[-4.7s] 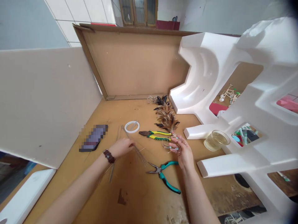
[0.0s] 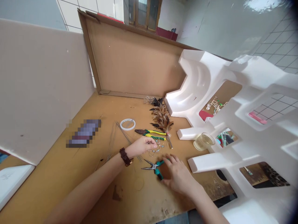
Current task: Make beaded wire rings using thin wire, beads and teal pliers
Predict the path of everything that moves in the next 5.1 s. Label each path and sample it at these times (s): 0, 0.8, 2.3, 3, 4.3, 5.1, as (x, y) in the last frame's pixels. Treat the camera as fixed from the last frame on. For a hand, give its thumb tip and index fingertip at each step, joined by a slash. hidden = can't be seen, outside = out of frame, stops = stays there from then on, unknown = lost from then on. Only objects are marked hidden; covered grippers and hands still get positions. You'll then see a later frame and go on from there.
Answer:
teal needle-nose pliers: (156, 168) (175, 153) (174, 149) (173, 149) (180, 148) (173, 151)
left hand: (159, 147)/(156, 148) (153, 142)/(151, 144) (153, 145)/(150, 146) (153, 146)/(151, 147) (156, 143)/(154, 144) (156, 140)/(148, 146)
right hand: (164, 180)/(161, 158) (179, 153)/(176, 145) (179, 147)/(175, 142) (179, 146)/(175, 141) (188, 152)/(184, 149) (182, 149)/(175, 143)

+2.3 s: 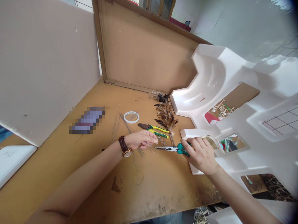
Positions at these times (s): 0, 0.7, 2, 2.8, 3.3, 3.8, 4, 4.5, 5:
teal needle-nose pliers: (179, 149) (178, 148) (185, 149) (178, 151) (177, 149) (177, 152) (179, 154) (168, 164) (159, 167)
left hand: (159, 142)/(155, 143) (159, 143)/(155, 144) (162, 140)/(159, 142) (161, 137)/(153, 142) (162, 138)/(153, 143) (162, 139)/(153, 145) (162, 142)/(154, 147) (156, 133)/(152, 139) (158, 135)/(153, 142)
right hand: (184, 147)/(181, 142) (184, 146)/(181, 141) (193, 154)/(189, 150) (188, 150)/(181, 143) (186, 148)/(178, 141) (183, 155)/(179, 148) (181, 160)/(179, 157) (171, 169)/(172, 163) (161, 173)/(159, 161)

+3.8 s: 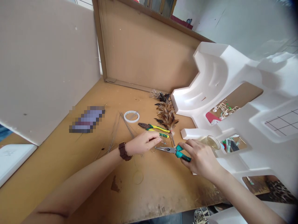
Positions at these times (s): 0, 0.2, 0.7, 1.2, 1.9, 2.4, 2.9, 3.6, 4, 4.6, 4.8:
teal needle-nose pliers: (177, 152) (179, 155) (168, 164) (159, 166) (161, 168) stops
wire ring with blue and clear beads: (158, 143) (160, 144) (155, 142) (157, 142) (161, 145) (162, 143) (163, 146) (161, 148) (169, 147) (170, 154) (169, 153)
left hand: (162, 139)/(153, 145) (162, 142)/(153, 147) (156, 132)/(152, 139) (158, 135)/(153, 142) (162, 151)/(157, 155) (149, 141)/(148, 142) (150, 139)/(150, 141) (159, 134)/(159, 134) (171, 136)/(173, 135) stops
right hand: (183, 156)/(179, 148) (182, 160)/(179, 157) (171, 169)/(172, 163) (160, 173)/(159, 160) (163, 149)/(161, 153) (174, 140)/(172, 144) (176, 140)/(173, 145) (178, 141)/(174, 145) (182, 144)/(174, 140) (184, 149)/(176, 148) (184, 152)/(176, 150)

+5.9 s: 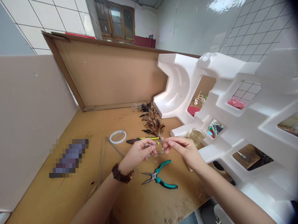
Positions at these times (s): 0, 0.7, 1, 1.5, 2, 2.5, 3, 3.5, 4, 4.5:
wire ring with blue and clear beads: (159, 151) (157, 157) (158, 156) (155, 159) (153, 160) (156, 158) stops
left hand: (157, 146)/(156, 146) (157, 144)/(157, 144) (157, 147)/(159, 148) (159, 150)/(160, 147) (153, 140)/(151, 143) (152, 141)/(152, 141) (155, 145)/(157, 146) (155, 147)/(161, 146) (153, 148)/(160, 147) (157, 146)/(158, 148)
right hand: (170, 142)/(165, 142) (166, 150)/(160, 150) (167, 147)/(164, 149) (163, 149)/(161, 153) (165, 147)/(160, 147) (162, 149)/(162, 155) (162, 152)/(165, 157) (163, 154)/(162, 159) (163, 154)/(163, 159) (163, 153)/(161, 157)

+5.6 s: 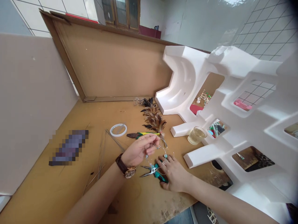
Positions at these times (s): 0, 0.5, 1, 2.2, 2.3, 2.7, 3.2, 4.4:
teal needle-nose pliers: (156, 171) (176, 149) (182, 146) (182, 149) (181, 149) (182, 148) (180, 148) (174, 149)
wire ring with blue and clear beads: (157, 152) (151, 153) stops
left hand: (156, 137)/(158, 140) (150, 134)/(152, 139) (152, 136)/(155, 139) (154, 138)/(156, 143) (153, 137)/(156, 140) (152, 135)/(155, 138) (153, 134)/(155, 136) (157, 138)/(157, 140)
right hand: (163, 185)/(156, 162) (182, 157)/(177, 152) (190, 151)/(183, 139) (190, 155)/(186, 149) (191, 156)/(187, 151) (191, 154)/(190, 152) (188, 153)/(182, 142) (181, 152)/(178, 144)

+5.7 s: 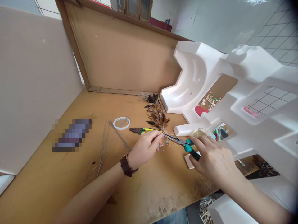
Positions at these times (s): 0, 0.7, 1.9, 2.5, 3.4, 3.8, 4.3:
teal needle-nose pliers: (187, 146) (186, 147) (157, 161) stops
wire ring with blue and clear beads: (161, 142) (161, 142) (153, 122) (136, 116) (138, 116) (144, 120) (140, 138)
short thin wire piece: hidden hidden (138, 148) (138, 148) (133, 147) (139, 148) (147, 149)
left hand: (162, 136)/(164, 140) (162, 137)/(164, 143) (149, 121)/(151, 123) (128, 110)/(132, 111) (131, 111)/(135, 113) (139, 115)/(142, 117) (141, 130)/(143, 133)
right hand: (194, 151)/(190, 140) (191, 151)/(191, 144) (158, 167)/(159, 156) (132, 166)/(133, 167) (129, 154)/(128, 155) (126, 160)/(125, 158) (149, 149)/(151, 149)

